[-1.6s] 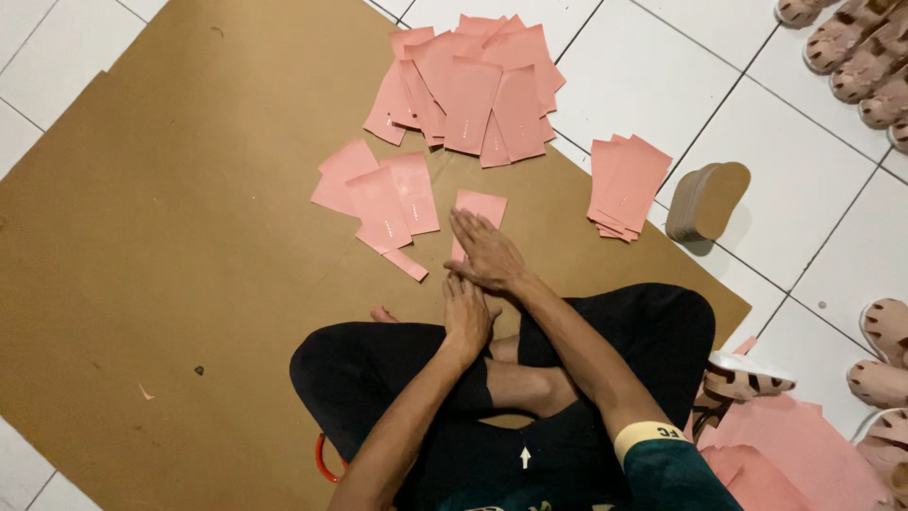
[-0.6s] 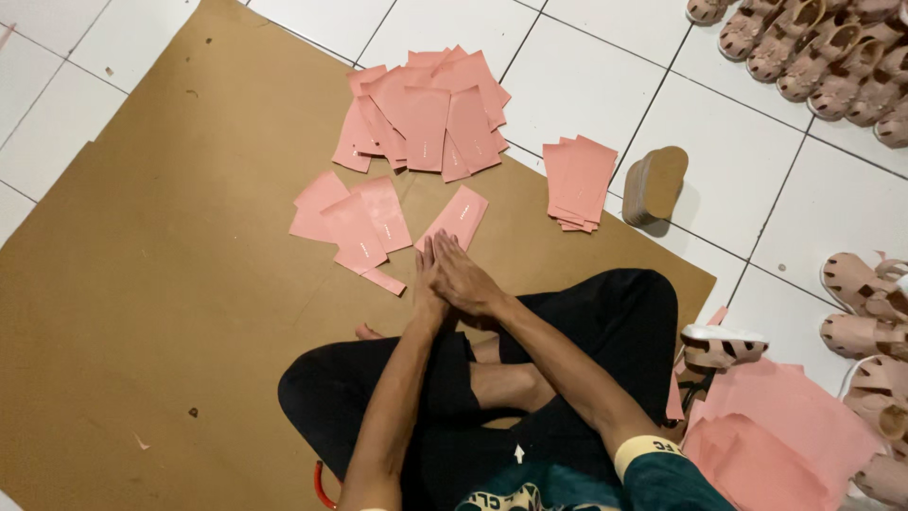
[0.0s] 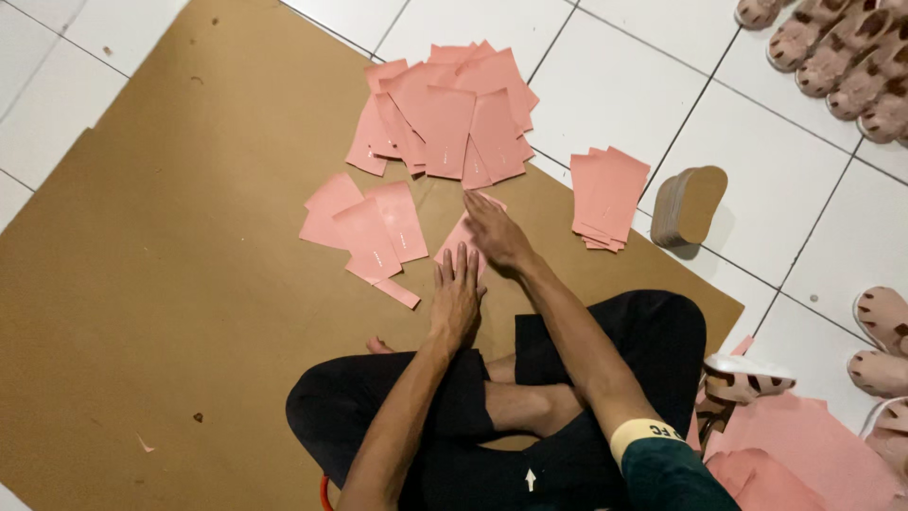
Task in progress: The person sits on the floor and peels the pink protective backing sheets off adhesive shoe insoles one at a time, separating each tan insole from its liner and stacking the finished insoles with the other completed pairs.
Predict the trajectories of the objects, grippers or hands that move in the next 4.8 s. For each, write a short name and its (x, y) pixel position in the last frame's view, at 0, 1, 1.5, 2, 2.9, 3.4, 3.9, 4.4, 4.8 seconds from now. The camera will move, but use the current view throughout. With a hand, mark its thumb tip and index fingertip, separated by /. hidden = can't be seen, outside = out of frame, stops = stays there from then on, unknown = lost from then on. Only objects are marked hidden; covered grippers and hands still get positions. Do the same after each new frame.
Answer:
pink backing sheet: (467, 236) (475, 121) stops
tan insole: (701, 203) (701, 203) (697, 200) (707, 186) (743, 273) (706, 262) (549, 224) (546, 222) (539, 219)
pink backing sheet: (616, 193) (616, 193) (616, 193) (616, 193) (613, 194) (611, 179) (492, 246) (489, 253) (492, 254)
left hand: (485, 290)/(472, 252) (459, 287)/(453, 277) (472, 296)/(470, 289) (414, 257)/(398, 248) (602, 231)/(585, 214) (576, 193)/(572, 185) (490, 294)/(486, 256) (493, 290)/(467, 258) (496, 293)/(467, 258)
right hand: (460, 220)/(473, 185) (500, 186)/(521, 175) (667, 211)/(705, 195) (684, 211)/(693, 199) (729, 277)/(723, 262) (692, 272)/(689, 258) (548, 226)/(530, 216) (540, 222)/(527, 215) (520, 241)/(543, 209)

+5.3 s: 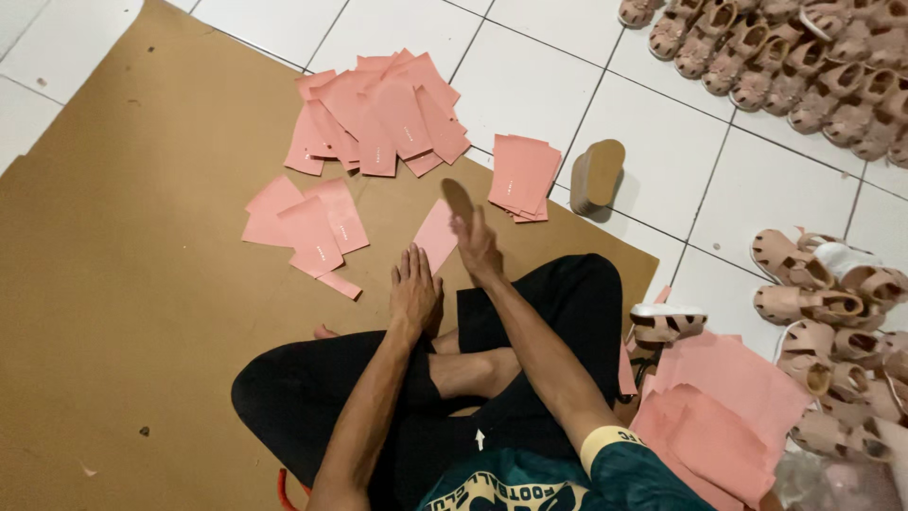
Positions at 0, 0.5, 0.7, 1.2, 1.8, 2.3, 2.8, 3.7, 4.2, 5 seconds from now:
tan insole: (458, 206) (487, 207) (517, 208) (485, 217) (440, 231) stops
left hand: (442, 274)/(419, 246) (421, 262)/(407, 253) (416, 256)/(404, 242) (399, 242)/(395, 228) (400, 276)/(404, 248) (400, 277)/(405, 250) (402, 278)/(405, 251) (402, 277)/(407, 250) (403, 276)/(409, 249) (407, 280)/(415, 252)
right hand: (460, 217)/(470, 204) (485, 205)/(483, 203) (510, 203)/(509, 195) (485, 215)/(495, 205) (449, 225)/(461, 221) (445, 226)/(456, 221) (446, 227)/(460, 227) (444, 229)/(458, 222) (459, 219)/(474, 215) (460, 217)/(469, 216)

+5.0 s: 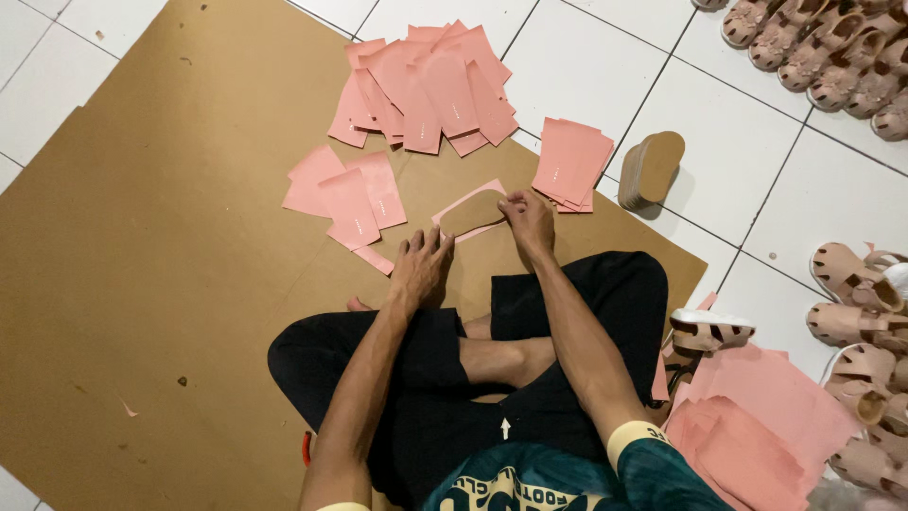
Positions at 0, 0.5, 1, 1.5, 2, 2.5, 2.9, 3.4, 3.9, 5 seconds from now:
pink backing sheet: (471, 212) (473, 212) (480, 218) (483, 188) (454, 190) (490, 270) (495, 275) (504, 282) (499, 194) (504, 151)
left hand: (439, 261)/(450, 233) (438, 262)/(449, 234) (457, 247)/(451, 236) (438, 218)/(457, 211) (485, 258)/(484, 244) (478, 251)/(470, 226) (490, 269)/(485, 232) (495, 278)/(486, 244) (468, 251)/(458, 233) (467, 231)/(466, 211)
right hand: (500, 201)/(509, 201) (497, 204)/(516, 196) (511, 195)/(505, 194) (504, 217)/(501, 209) (514, 208)/(512, 188) (519, 227)/(518, 213) (522, 225)/(519, 213) (498, 243)/(508, 222) (539, 187)/(551, 155) (554, 92)/(556, 80)

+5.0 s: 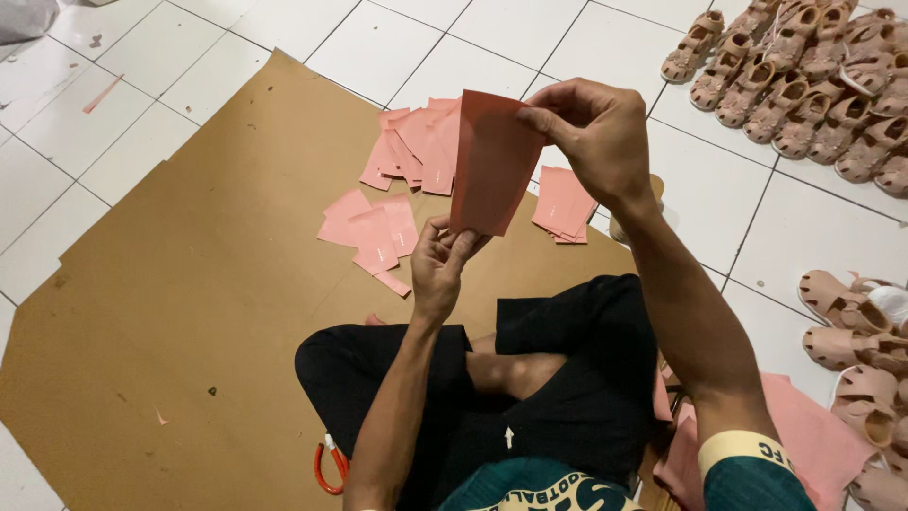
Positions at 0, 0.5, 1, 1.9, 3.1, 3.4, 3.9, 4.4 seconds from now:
pink backing sheet: (495, 163) (494, 153) (489, 158) (497, 158) (497, 241) (496, 241) (480, 248) (475, 239)
left hand: (469, 234)/(468, 219) (476, 225)/(470, 207) (476, 229)/(471, 214) (481, 236)/(478, 219) (492, 315)/(485, 277) (498, 313)/(482, 277) (499, 279)/(491, 266) (455, 282)/(450, 250)
right hand: (526, 112)/(528, 106) (524, 97)/(527, 91) (517, 99)/(518, 95) (522, 93)/(540, 90) (467, 293)/(477, 251) (471, 276)/(484, 234) (539, 225)/(542, 218) (436, 299)/(450, 252)

